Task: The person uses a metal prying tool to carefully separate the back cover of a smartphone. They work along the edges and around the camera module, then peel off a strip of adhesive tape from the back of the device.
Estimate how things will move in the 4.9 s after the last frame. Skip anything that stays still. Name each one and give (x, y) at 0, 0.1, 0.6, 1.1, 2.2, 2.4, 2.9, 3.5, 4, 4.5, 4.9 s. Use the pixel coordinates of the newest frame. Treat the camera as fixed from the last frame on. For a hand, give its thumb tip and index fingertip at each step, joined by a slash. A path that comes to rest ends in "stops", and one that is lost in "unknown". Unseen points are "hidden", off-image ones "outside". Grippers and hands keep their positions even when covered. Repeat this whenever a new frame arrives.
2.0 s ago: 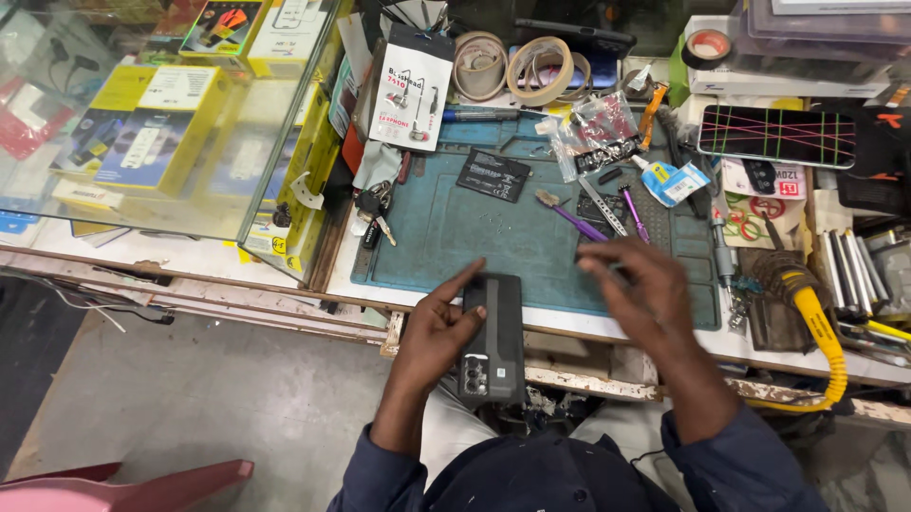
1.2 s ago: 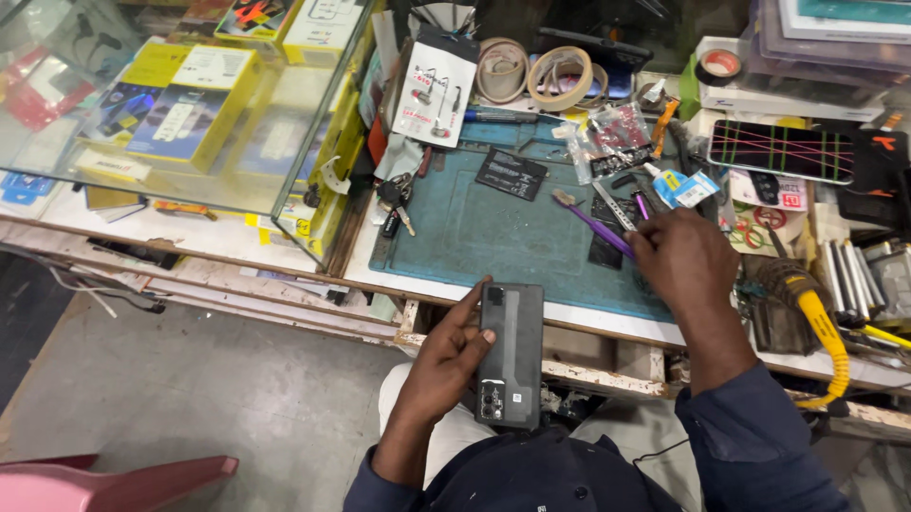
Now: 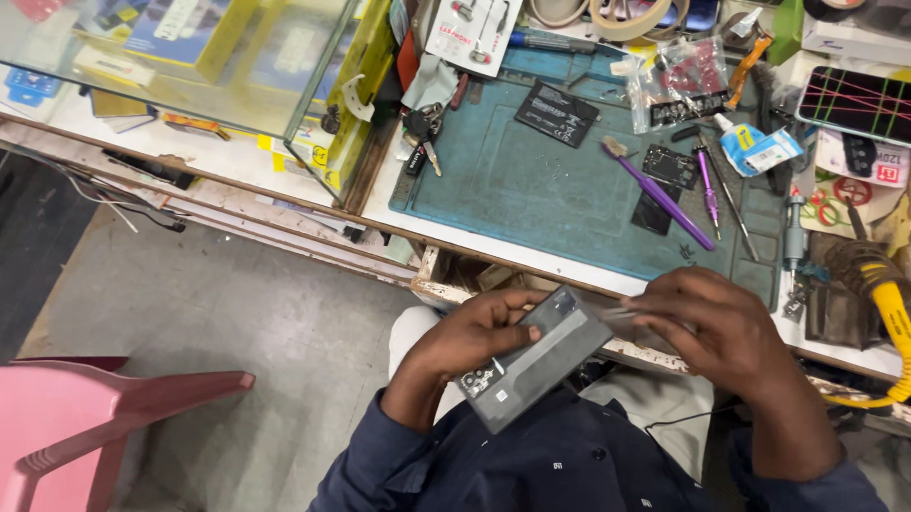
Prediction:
dark gray smartphone: (534, 360) (533, 365) (535, 365) (536, 370) (525, 390) stops
perforated silver tweezers: (635, 314) (642, 325) (645, 329) (646, 334) (629, 363) (627, 361) (628, 372) (628, 371) (634, 364) (759, 263) (752, 256)
left hand: (541, 334)/(563, 304) (539, 340)/(562, 311) (541, 342)/(568, 309) (544, 347)/(569, 316) (536, 366)/(568, 343) (536, 365)/(570, 343) (539, 370)/(574, 343) (539, 371)/(573, 347) (536, 372)/(570, 346) (543, 368)/(577, 345) (538, 366)/(573, 338)
right hand: (642, 326)/(629, 299) (644, 337)/(633, 315) (645, 340)/(633, 318) (645, 340)/(635, 329) (636, 372)/(624, 355) (634, 371)/(627, 361) (635, 384)/(621, 367) (632, 379)/(623, 366) (635, 376)/(628, 359) (750, 257)/(749, 245) (736, 253)/(740, 239)

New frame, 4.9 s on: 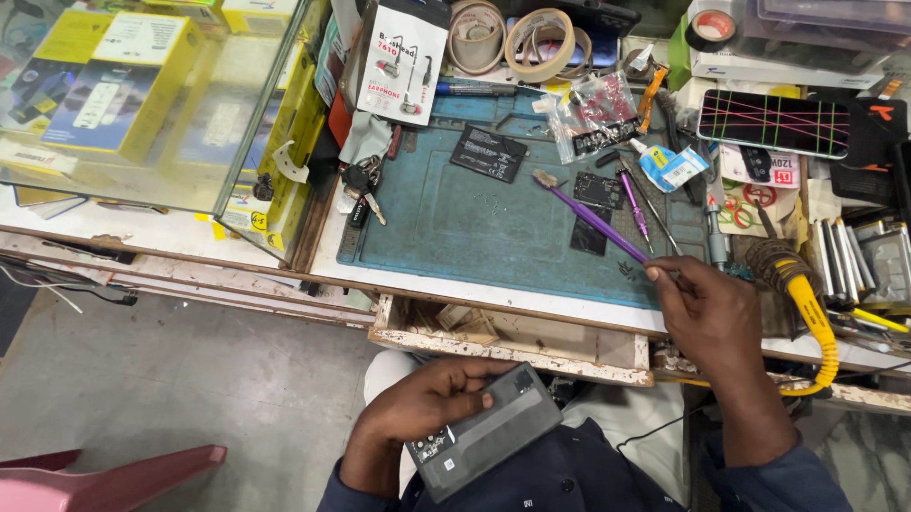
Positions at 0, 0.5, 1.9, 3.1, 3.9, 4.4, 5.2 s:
dark gray smartphone: (484, 431) (483, 372) (489, 339) (484, 328) stops
perforated silver tweezers: (668, 274) (683, 267) (554, 241) stops
thin metal prying tool: (652, 208) (652, 208) (652, 208) hidden hidden (669, 253) (621, 279)
left hand: (490, 403)/(521, 370) (481, 357)/(491, 297) (488, 331)/(477, 255) (487, 301)/(491, 269) (482, 304)/(493, 277) stops
right hand: (653, 273)/(654, 260) (662, 276)/(673, 250) (567, 248)/(558, 232) (643, 212)/(649, 207) (658, 214)/(673, 204) (652, 244)/(664, 221) (617, 252)/(572, 278)

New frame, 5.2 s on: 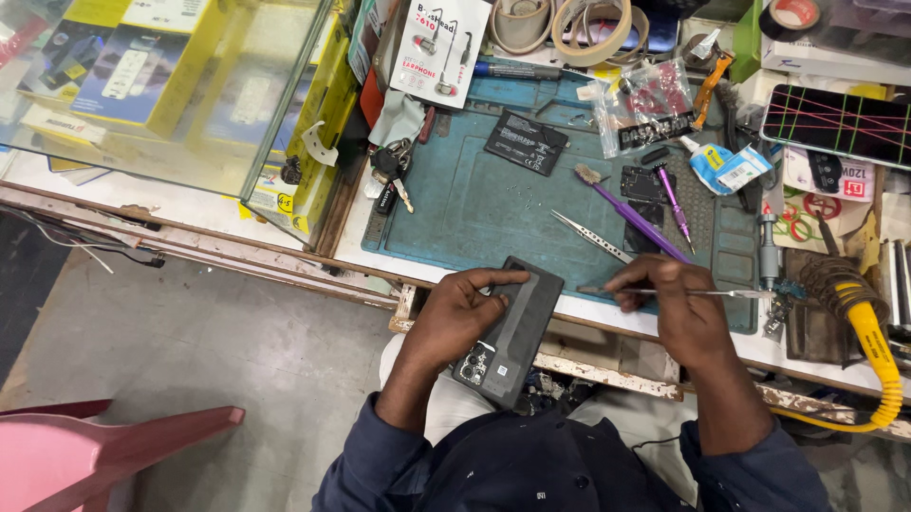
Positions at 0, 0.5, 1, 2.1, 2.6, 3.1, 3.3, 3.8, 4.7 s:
thin metal prying tool: (669, 292) (654, 300) (639, 300) (634, 303) (619, 313) (627, 311) (623, 312) stops
right hand: (666, 261)/(611, 283) (592, 292)/(590, 279) (585, 296)/(581, 278) (582, 293)/(581, 281) (577, 304)/(567, 285) (580, 302)/(573, 289) (580, 305)/(571, 290) (578, 305)/(570, 291) (572, 302)/(568, 290)

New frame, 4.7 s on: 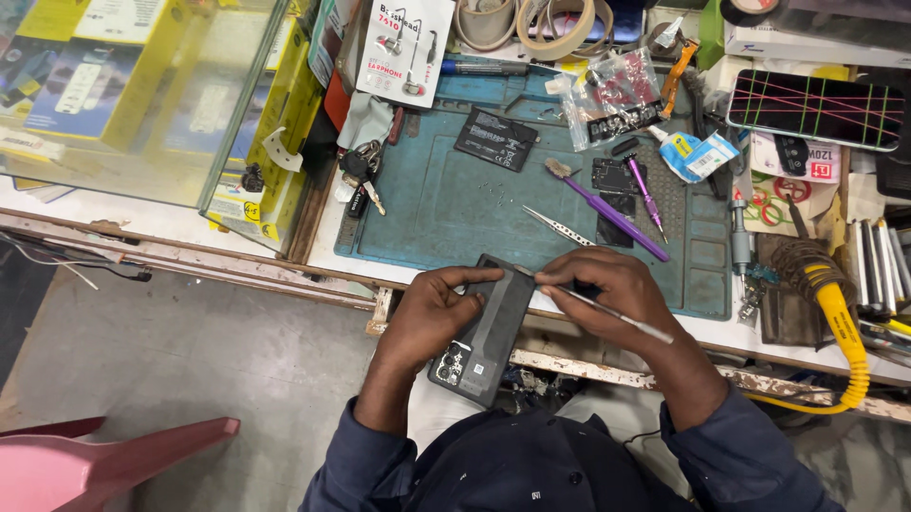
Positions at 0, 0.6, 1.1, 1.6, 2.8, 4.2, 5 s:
thin metal prying tool: (594, 304) (593, 308) (606, 296) (593, 298) (597, 300) (613, 299) (608, 300)

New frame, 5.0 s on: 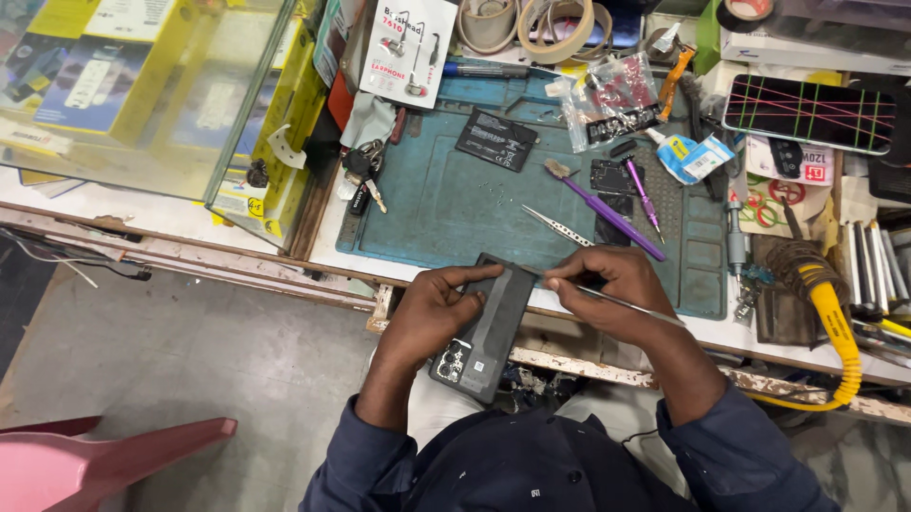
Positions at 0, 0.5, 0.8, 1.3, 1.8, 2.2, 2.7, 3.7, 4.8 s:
dark gray smartphone: (484, 329) (484, 328) (482, 329) (483, 328) (486, 328) (484, 329) (482, 329) (485, 319) (477, 400)
perforated silver tweezers: (565, 232) (565, 232) (565, 232) (565, 232) (565, 232) (565, 232) (565, 232) (565, 232) (584, 203)
thin metal prying tool: (605, 297) (597, 296) (601, 292) (609, 289) (591, 290) (591, 288) (586, 290) (685, 270) hidden
left hand: (483, 300)/(500, 272) (482, 300)/(499, 271) (481, 301)/(500, 271) (482, 301)/(502, 273) (484, 301)/(500, 275) (483, 301)/(498, 275) (483, 300)/(498, 276) (480, 297)/(488, 253) (477, 372)/(506, 338)
right hand: (551, 284)/(549, 279) (546, 284)/(544, 279) (549, 281)/(546, 279) (559, 279)/(553, 264) (543, 283)/(540, 274) (540, 281)/(540, 272) (537, 286)/(537, 276) (628, 235)/(628, 221) (584, 212)/(592, 202)

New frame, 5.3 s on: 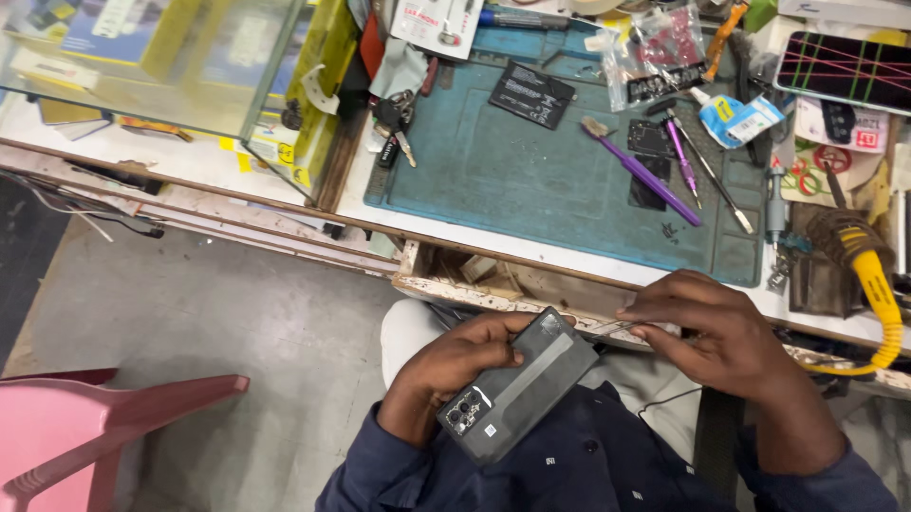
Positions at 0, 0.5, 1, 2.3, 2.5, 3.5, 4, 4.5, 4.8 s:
dark gray smartphone: (518, 387) (522, 388) (520, 392) (514, 408) stops
perforated silver tweezers: (626, 326) (631, 330) (632, 335) (621, 356) (621, 354) (617, 357) (616, 363) stops
left hand: (520, 361)/(558, 331) (527, 363)/(559, 333) (529, 368)/(569, 347) (519, 381)/(564, 355) stops
right hand: (644, 335)/(628, 315) (629, 341)/(617, 319) (622, 342)/(615, 326) (618, 369)/(613, 351) (619, 366)/(612, 349) (616, 368)/(609, 352) (614, 376)/(609, 359) (613, 377)/(610, 361) (613, 375)/(601, 360)

